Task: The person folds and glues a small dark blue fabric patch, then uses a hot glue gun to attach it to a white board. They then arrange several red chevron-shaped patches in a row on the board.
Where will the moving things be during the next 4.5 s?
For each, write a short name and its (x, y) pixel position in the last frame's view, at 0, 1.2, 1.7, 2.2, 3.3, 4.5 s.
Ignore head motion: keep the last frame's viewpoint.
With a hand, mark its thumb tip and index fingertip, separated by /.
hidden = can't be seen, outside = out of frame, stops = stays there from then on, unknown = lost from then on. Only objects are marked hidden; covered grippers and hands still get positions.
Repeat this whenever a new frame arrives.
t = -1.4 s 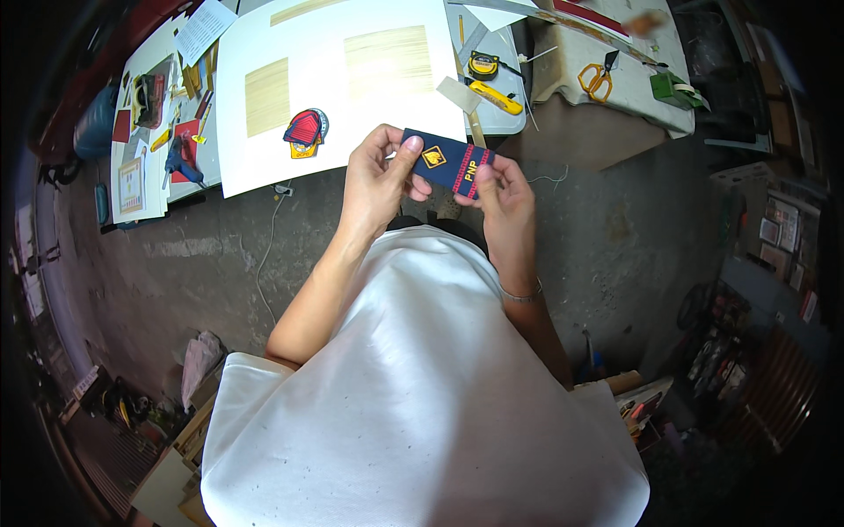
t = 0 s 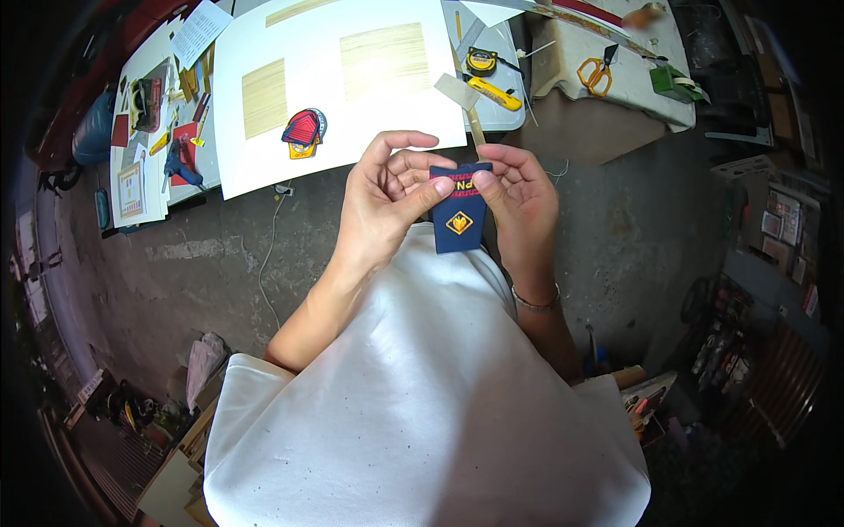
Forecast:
dark blue PNP fabric patch: (459, 208) (445, 193) (437, 185) (436, 192) (437, 159) (273, 231)
left hand: (445, 183)/(432, 142) (440, 167)/(437, 149) (434, 163)/(438, 148) (435, 174)/(431, 151) (416, 155)/(409, 149) (249, 230)/(252, 229)
right hand: (478, 172)/(477, 156) (463, 166)/(460, 158) (462, 176)/(460, 165) (454, 191)/(452, 176) (473, 160)/(474, 151) (286, 221)/(293, 224)

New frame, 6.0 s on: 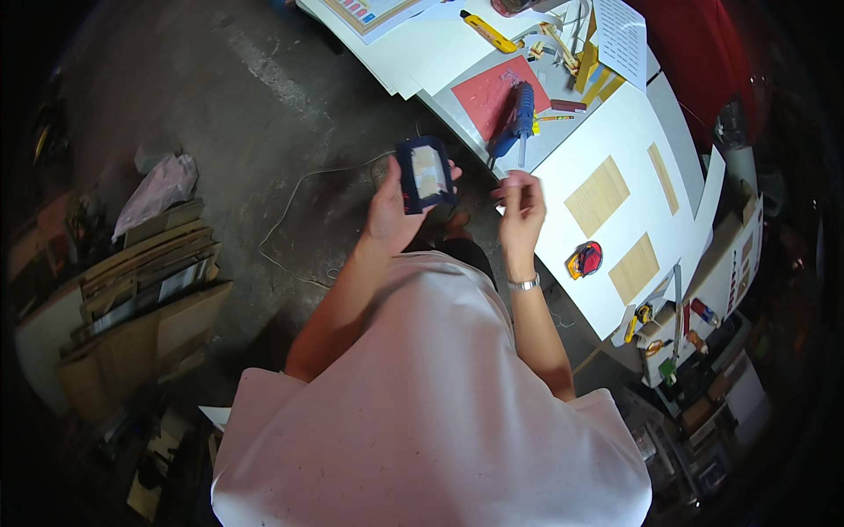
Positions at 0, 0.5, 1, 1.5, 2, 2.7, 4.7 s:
dark blue PNP fabric patch: (426, 174) (374, 137) (392, 119) (385, 114) (386, 117) (389, 114) (385, 128)
blue hot glue gun: (520, 116) (527, 112) (522, 128) (465, 138) (448, 133) (452, 140) (438, 164)
left hand: (388, 154)/(435, 147) (335, 117)/(387, 113) (355, 98)/(406, 93) (349, 92)/(402, 90) (347, 94)/(398, 88) (355, 91)/(401, 84) (352, 102)/(412, 96)
right hand: (508, 180)/(506, 177) (505, 127)/(517, 130) (507, 142)/(510, 157) (470, 190)/(469, 168) (451, 180)/(449, 164) (450, 189)/(447, 184) (426, 211)/(429, 193)

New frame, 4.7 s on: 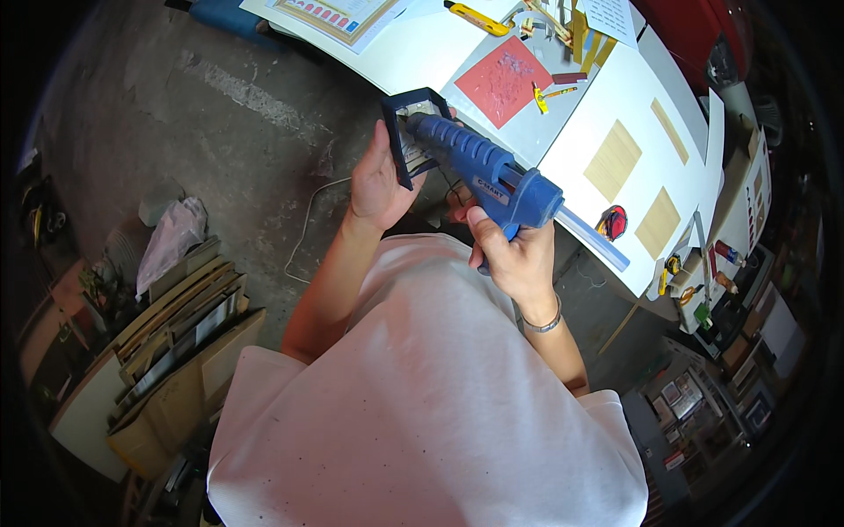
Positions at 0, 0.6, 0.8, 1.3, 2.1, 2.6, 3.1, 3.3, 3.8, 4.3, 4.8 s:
dark blue PNP fabric patch: (413, 137) (418, 122) (422, 125) (420, 119) (420, 124) (418, 128) (417, 134) (416, 132) (410, 123) (397, 113) (362, 139)
blue hot glue gun: (496, 178) (496, 180) (501, 185) (503, 192) (507, 179) (507, 185) (504, 178) (504, 177) (490, 191) (533, 170) (534, 95)
left hand: (374, 117)/(430, 99) (376, 105)/(427, 84) (377, 103)/(425, 81) (373, 95)/(420, 72) (374, 98)/(422, 75) (373, 103)/(421, 78) (375, 106)/(424, 83) (376, 105)/(421, 82) (364, 97)/(413, 73) (362, 95)/(395, 81) (323, 128)/(355, 107)
right hand: (474, 213)/(471, 194) (472, 217)/(477, 218) (477, 221)/(481, 222) (488, 232)/(488, 222) (488, 219)/(498, 204) (487, 219)/(490, 199) (483, 216)/(489, 202) (483, 215)/(489, 202) (472, 227)/(483, 223) (516, 195)/(513, 176) (511, 116)/(517, 112)

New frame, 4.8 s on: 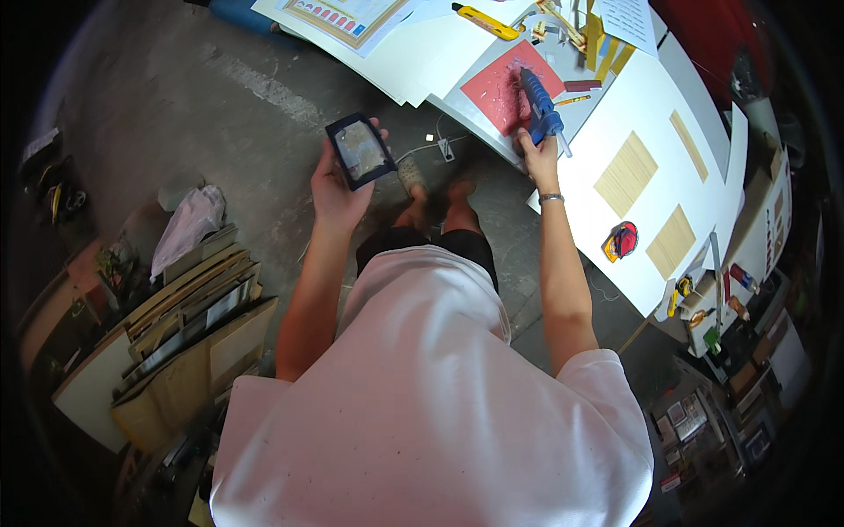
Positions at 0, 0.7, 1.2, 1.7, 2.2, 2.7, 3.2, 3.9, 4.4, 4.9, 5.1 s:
dark blue PNP fabric patch: (360, 150) (388, 151) (485, 156) (547, 214) (573, 202) (574, 202) (571, 200) stops
left hand: (321, 139)/(354, 118) (339, 142)/(384, 115) (434, 140)/(469, 115) (531, 212)/(542, 179) (561, 197)/(576, 184) (556, 196)/(572, 191) (558, 193)/(569, 190) (553, 197)/(571, 198) (546, 199)/(562, 198) (551, 197)/(553, 193) (557, 195)/(561, 191)
right hand: (519, 129)/(527, 125) (513, 142)/(530, 127) (509, 223)/(540, 162) (546, 246)/(575, 226) (576, 222)/(592, 207) (575, 222)/(586, 209) (578, 216)/(583, 210) (575, 226)/(575, 208) stops

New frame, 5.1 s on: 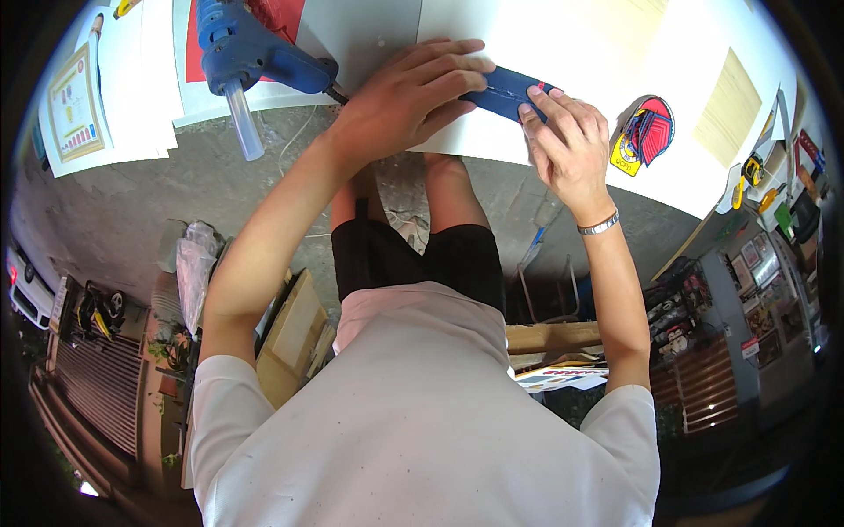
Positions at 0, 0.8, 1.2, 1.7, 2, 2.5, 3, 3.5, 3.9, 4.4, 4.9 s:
dark blue PNP fabric patch: (498, 92) (504, 92) (504, 91) (506, 93) (507, 92) (497, 90) (497, 95) (504, 91) (502, 80) (556, 99) (603, 27)
left hand: (467, 100)/(470, 91) (456, 107)/(486, 92) (459, 106)/(482, 94) (452, 107)/(477, 96) (457, 106)/(480, 94) (469, 93)/(492, 73) (466, 99)/(498, 81) (473, 105)/(504, 72) (470, 96)/(491, 49) (525, 77)/(510, 58) outside
right hand: (533, 131)/(522, 111) (532, 126)/(509, 102) (534, 130)/(507, 97) (567, 133)/(529, 108) (559, 138)/(527, 111) (518, 114)/(510, 85) (515, 122)/(506, 86) (532, 125)/(552, 78) (540, 113)/(560, 73) (577, 159)/(587, 152) (682, 113)/(696, 101)

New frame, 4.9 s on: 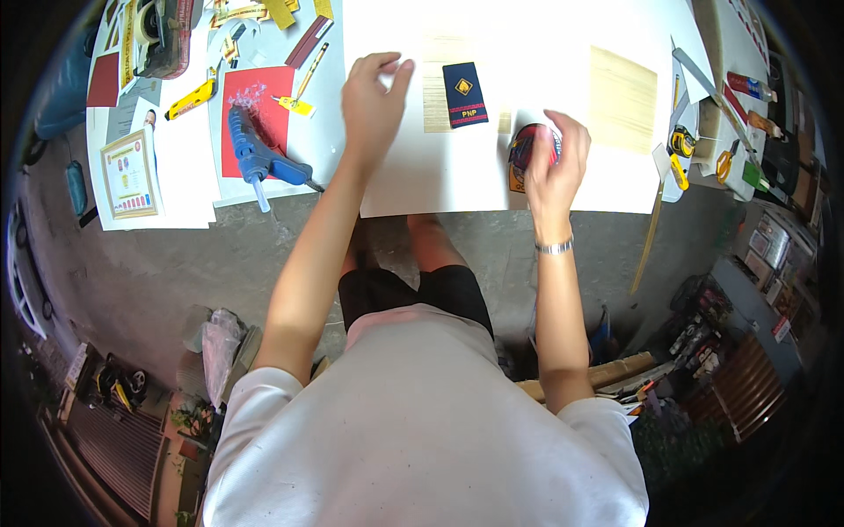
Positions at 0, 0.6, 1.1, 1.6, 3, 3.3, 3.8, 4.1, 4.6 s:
dark blue PNP fabric patch: (464, 95) (465, 96) (466, 96) (456, 92) (437, 268) (494, 223) (568, 178) (542, 192) (614, 96)
left hand: (414, 69)/(399, 62) (385, 145)/(384, 144) (457, 88)/(441, 64) (438, 75)/(420, 68) (394, 280)/(391, 257) (494, 249)/(483, 233) (570, 179)/(560, 173) (539, 178)/(530, 178) (549, 80)/(528, 73)
right hand: (532, 125)/(542, 110) (413, 77)/(448, 33) (556, 93)/(556, 79) (485, 131)/(482, 125) (444, 308)/(449, 304) (505, 279)/(515, 263) (589, 211)/(585, 206) (569, 196)/(568, 202) (629, 139)/(622, 141)

